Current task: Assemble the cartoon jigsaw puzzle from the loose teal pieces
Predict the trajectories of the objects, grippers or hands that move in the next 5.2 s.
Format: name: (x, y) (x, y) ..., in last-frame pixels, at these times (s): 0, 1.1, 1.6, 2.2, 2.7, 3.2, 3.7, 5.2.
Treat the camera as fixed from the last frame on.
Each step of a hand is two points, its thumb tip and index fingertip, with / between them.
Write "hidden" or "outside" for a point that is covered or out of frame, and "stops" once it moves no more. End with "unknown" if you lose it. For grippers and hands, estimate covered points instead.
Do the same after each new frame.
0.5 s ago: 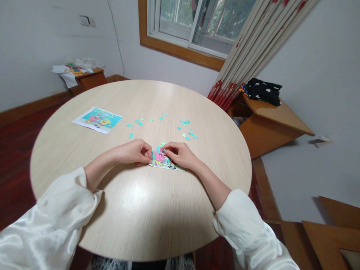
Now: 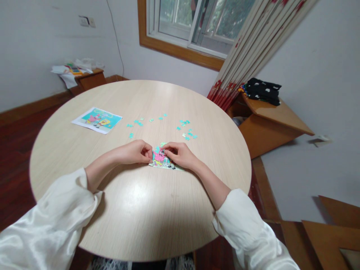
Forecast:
left hand: (150, 162)/(147, 163) (153, 160)/(147, 159) (152, 145)/(148, 147) (147, 148)/(153, 150) (147, 147)/(152, 151) (147, 147)/(152, 150) (145, 141)/(148, 143) (129, 130)/(128, 129)
right hand: (164, 152)/(160, 152) (164, 152)/(159, 152) (177, 140)/(172, 141) (196, 135)/(190, 134) (195, 135)/(190, 131) stops

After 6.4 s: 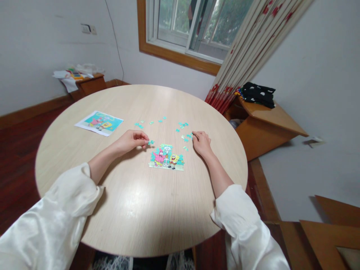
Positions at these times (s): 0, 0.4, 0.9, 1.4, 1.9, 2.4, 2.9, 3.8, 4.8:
teal jigsaw piece: (151, 143) (151, 145) (151, 147) (154, 149) (155, 150) (155, 150) stops
left hand: (148, 142)/(147, 142) (149, 145)/(150, 145) (150, 144)/(152, 146) (153, 147)/(155, 148) (154, 147)/(156, 149) (154, 147)/(157, 149) (154, 147)/(157, 150) (154, 148)/(158, 151) (145, 145)/(153, 150)

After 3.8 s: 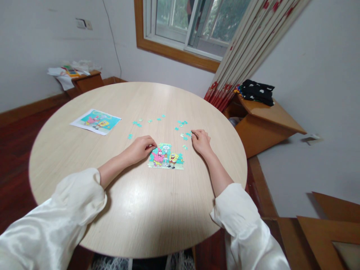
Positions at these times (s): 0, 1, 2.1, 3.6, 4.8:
left hand: (153, 147)/(157, 150) (143, 144)/(152, 149) (144, 145)/(152, 148) (142, 142)/(151, 141) (134, 130)/(137, 130)
right hand: (193, 135)/(190, 132) (193, 135)/(190, 132) (197, 135)/(191, 132) (191, 137)/(185, 136) (184, 141)/(184, 145)

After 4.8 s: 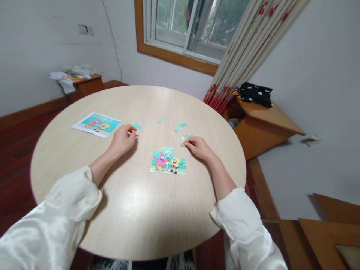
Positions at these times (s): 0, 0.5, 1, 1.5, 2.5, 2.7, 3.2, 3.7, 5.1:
teal jigsaw piece with yellow markings: (183, 145) (164, 147) (160, 146) (158, 147) (162, 149) stops
left hand: (134, 133)/(136, 133) (158, 144)/(158, 146) (159, 144)/(158, 144) (157, 145)/(159, 147) (158, 147)/(162, 148) (159, 148)/(163, 149) (160, 148)/(160, 151) (154, 151)/(160, 153) (142, 140)/(148, 142)
right hand: (184, 143)/(183, 147) (167, 144)/(164, 144) (162, 149)/(160, 148) (166, 148)/(162, 145) (166, 150)/(161, 146) (166, 150)/(162, 147) (166, 149)/(162, 147) (196, 136)/(191, 136) (180, 131)/(177, 127)

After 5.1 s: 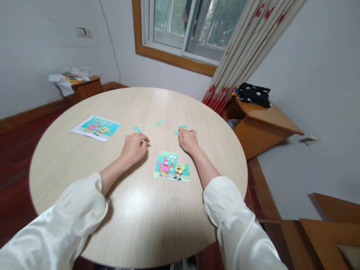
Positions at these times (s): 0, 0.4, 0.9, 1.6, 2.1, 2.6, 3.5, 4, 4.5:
teal jigsaw piece with yellow markings: hidden hidden (183, 129) (155, 141) (156, 144) (158, 145) (159, 152) stops
left hand: (142, 143)/(148, 145) (143, 143)/(149, 146) (143, 143)/(150, 146) (156, 140)/(158, 145) (157, 144)/(159, 144) (156, 146)/(158, 147) (157, 152)/(158, 153) stops
right hand: (180, 133)/(177, 129) (183, 136)/(178, 132) (185, 133)/(180, 128) (160, 143)/(150, 139) (159, 143)/(153, 142) (160, 143)/(154, 144) (161, 152)/(157, 153) (163, 151)/(156, 153) (160, 150)/(154, 149)

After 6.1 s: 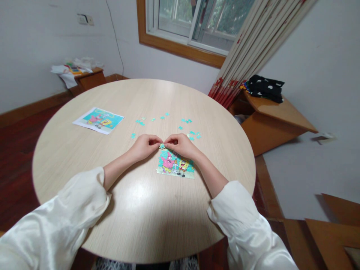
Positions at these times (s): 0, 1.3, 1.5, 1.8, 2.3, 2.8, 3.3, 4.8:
teal jigsaw piece with pale patch: (188, 135) (188, 135) (188, 135) (188, 135) (188, 135) (188, 135) (188, 135) (164, 143)
left hand: (159, 145)/(163, 146) (161, 148)/(164, 149) (162, 148)/(163, 151) (158, 146)/(164, 147) (156, 148)/(164, 151) (150, 146)/(156, 150) (150, 145)/(156, 150) (163, 147)/(166, 142)
right hand: (165, 145)/(163, 147) (166, 149)/(166, 151) (165, 150)/(166, 151) (168, 141)/(170, 142) (194, 132)/(193, 133) (203, 133)/(197, 133) (197, 133)/(197, 132) (164, 142)/(165, 140)

